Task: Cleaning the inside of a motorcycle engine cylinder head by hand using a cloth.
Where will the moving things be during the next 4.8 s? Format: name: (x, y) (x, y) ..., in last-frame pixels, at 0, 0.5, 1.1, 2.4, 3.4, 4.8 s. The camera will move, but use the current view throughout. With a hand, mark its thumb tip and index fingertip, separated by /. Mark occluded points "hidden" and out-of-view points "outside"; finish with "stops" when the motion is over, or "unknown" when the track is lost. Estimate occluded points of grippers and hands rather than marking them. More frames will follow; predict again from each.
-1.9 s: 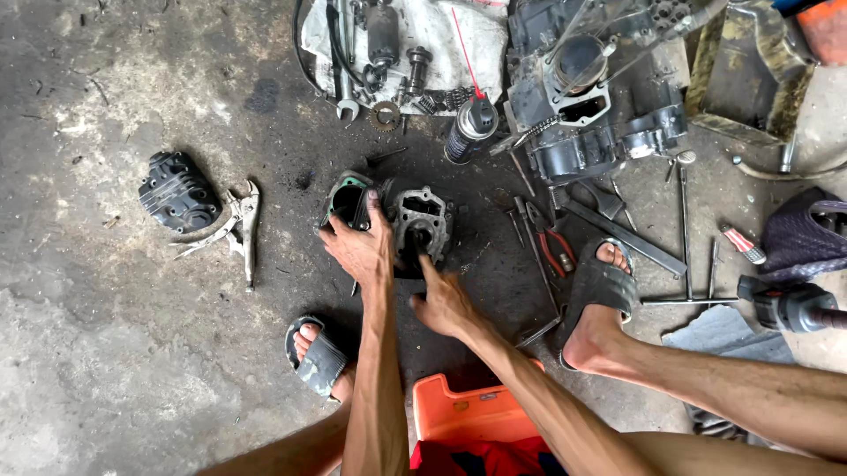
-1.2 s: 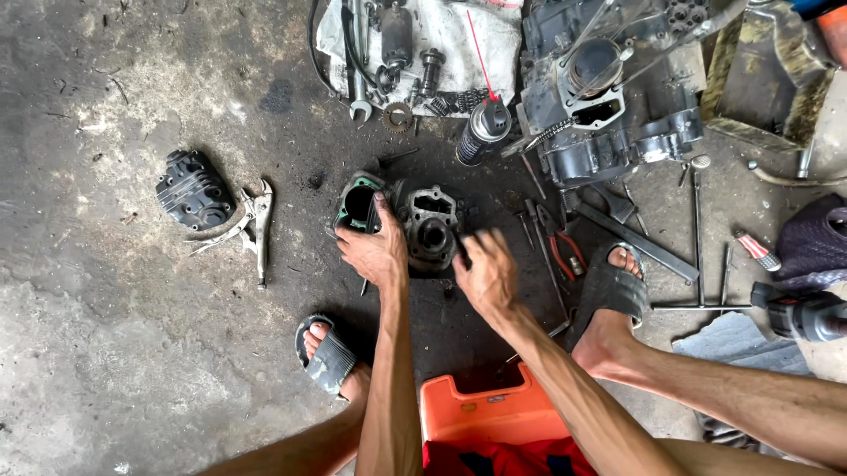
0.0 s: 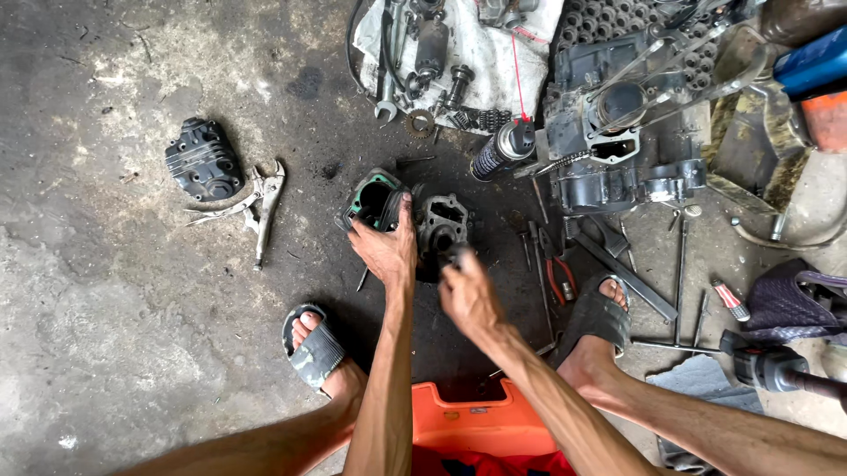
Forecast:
right hand: (453, 276)/(447, 270) (454, 270)/(445, 263) (466, 266)/(468, 252) (453, 266)/(448, 257) (449, 265)/(445, 257) (439, 289)/(438, 270)

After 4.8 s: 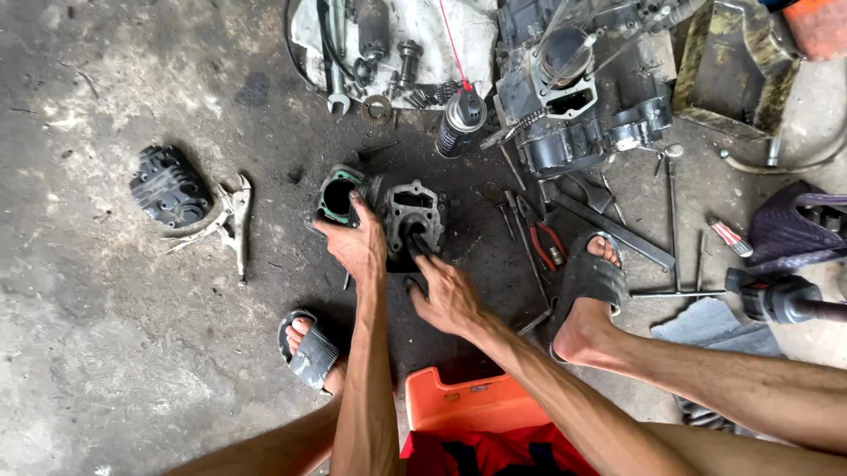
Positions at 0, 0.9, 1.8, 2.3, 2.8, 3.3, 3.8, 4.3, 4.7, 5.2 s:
small dark cleaning cloth: (416, 245) (421, 243) (437, 238) (421, 244) (416, 243) (417, 244) (417, 247) (419, 242) (419, 251) (421, 268)
right hand: (412, 282)/(410, 262) (429, 264)/(419, 269) (435, 242)/(431, 242) (425, 261)/(415, 256) (417, 296)/(417, 253) (427, 290)/(418, 257) (428, 277)/(422, 253) (424, 268)/(425, 276) (425, 271)/(420, 267) (429, 280)/(427, 286)

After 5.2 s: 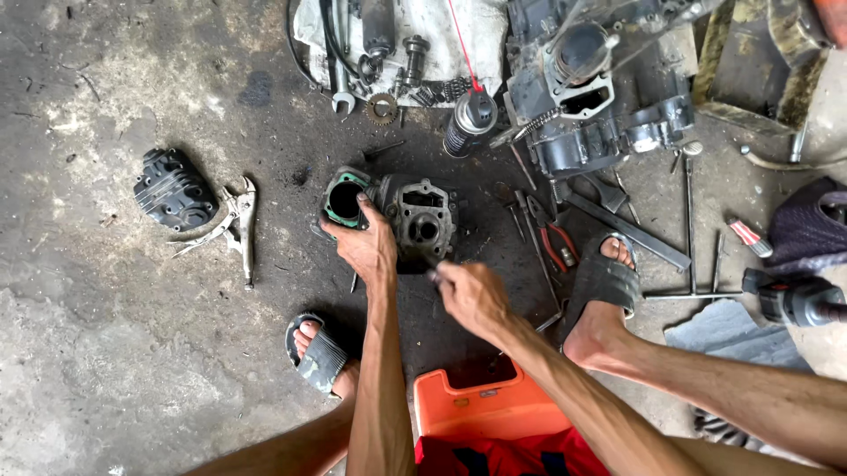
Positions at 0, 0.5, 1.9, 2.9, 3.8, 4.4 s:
small dark cleaning cloth: (434, 272) (434, 249) (446, 237) (434, 250) (452, 254) (445, 238)
right hand: (442, 285)/(440, 290) (447, 276)/(436, 268) (451, 269)/(448, 258) (445, 277)/(439, 264) (448, 264)/(444, 251) (450, 257)/(447, 248)

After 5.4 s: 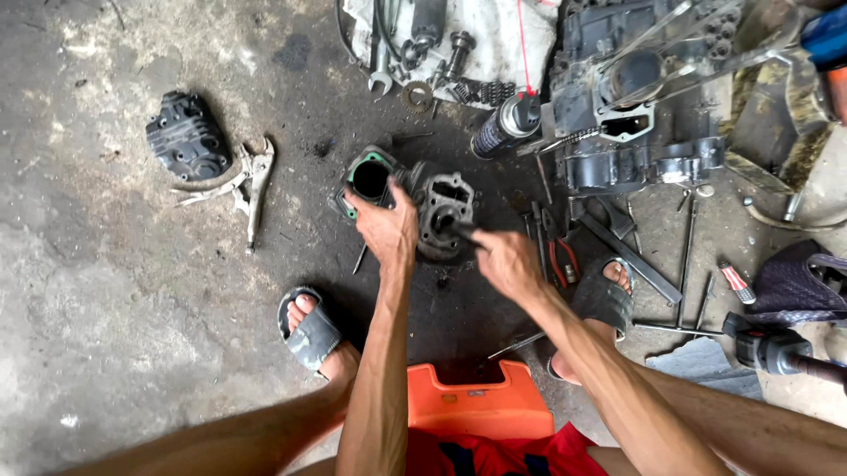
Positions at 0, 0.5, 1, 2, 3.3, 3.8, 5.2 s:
small dark cleaning cloth: (463, 231) (457, 239) (489, 234) (461, 212) (474, 206) (455, 207) (464, 211)
right hand: (471, 259)/(460, 246) (474, 260)/(461, 248) (495, 245)/(486, 241) (453, 221)/(460, 211) (465, 215)/(475, 201) (451, 218)/(452, 214) (456, 213)/(465, 210)

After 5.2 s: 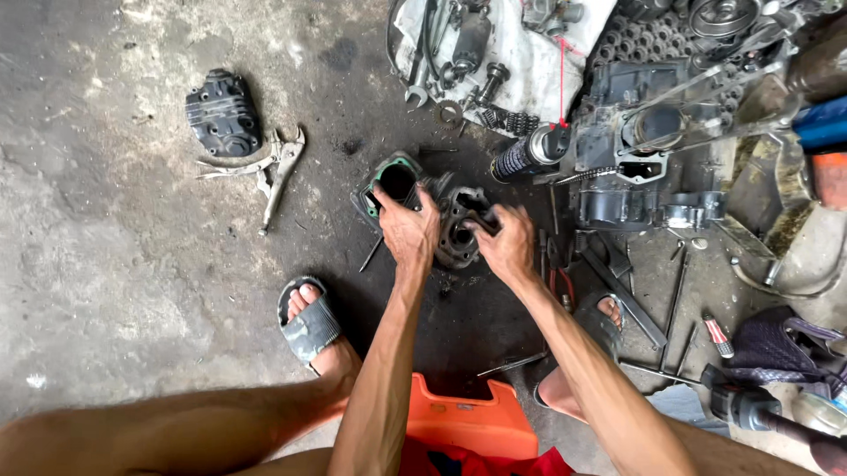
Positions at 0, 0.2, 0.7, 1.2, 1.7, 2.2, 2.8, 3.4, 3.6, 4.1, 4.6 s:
small dark cleaning cloth: (482, 222) (486, 224) (485, 228) (499, 226) (478, 241) (473, 241) (471, 243) (469, 244) (474, 238) (481, 246) (474, 248)
right hand: (474, 223)/(483, 221) (476, 230)/(486, 229) (468, 235)/(480, 240) (497, 222)/(504, 225) (481, 264)/(483, 250) (479, 243)/(478, 246) (479, 241)/(480, 248) (472, 253)/(471, 256) (490, 256)/(482, 249) (483, 243)/(482, 253) (474, 249)/(469, 256)

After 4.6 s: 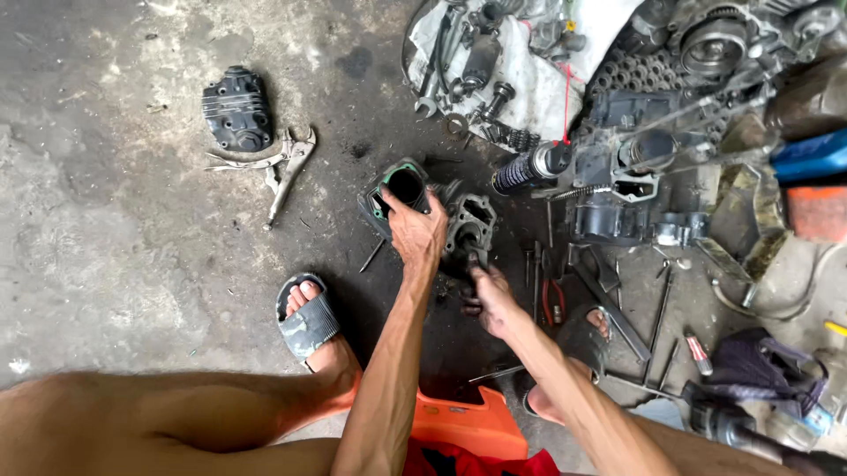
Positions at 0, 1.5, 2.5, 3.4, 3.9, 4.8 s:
small dark cleaning cloth: (474, 255) (472, 255) (474, 239) (470, 232) (470, 243) (474, 235)
right hand: (474, 256)/(468, 263) (481, 262)/(470, 268) (479, 243)/(472, 253) (492, 240)/(482, 238) (473, 245)/(468, 256) (478, 232)/(484, 247)

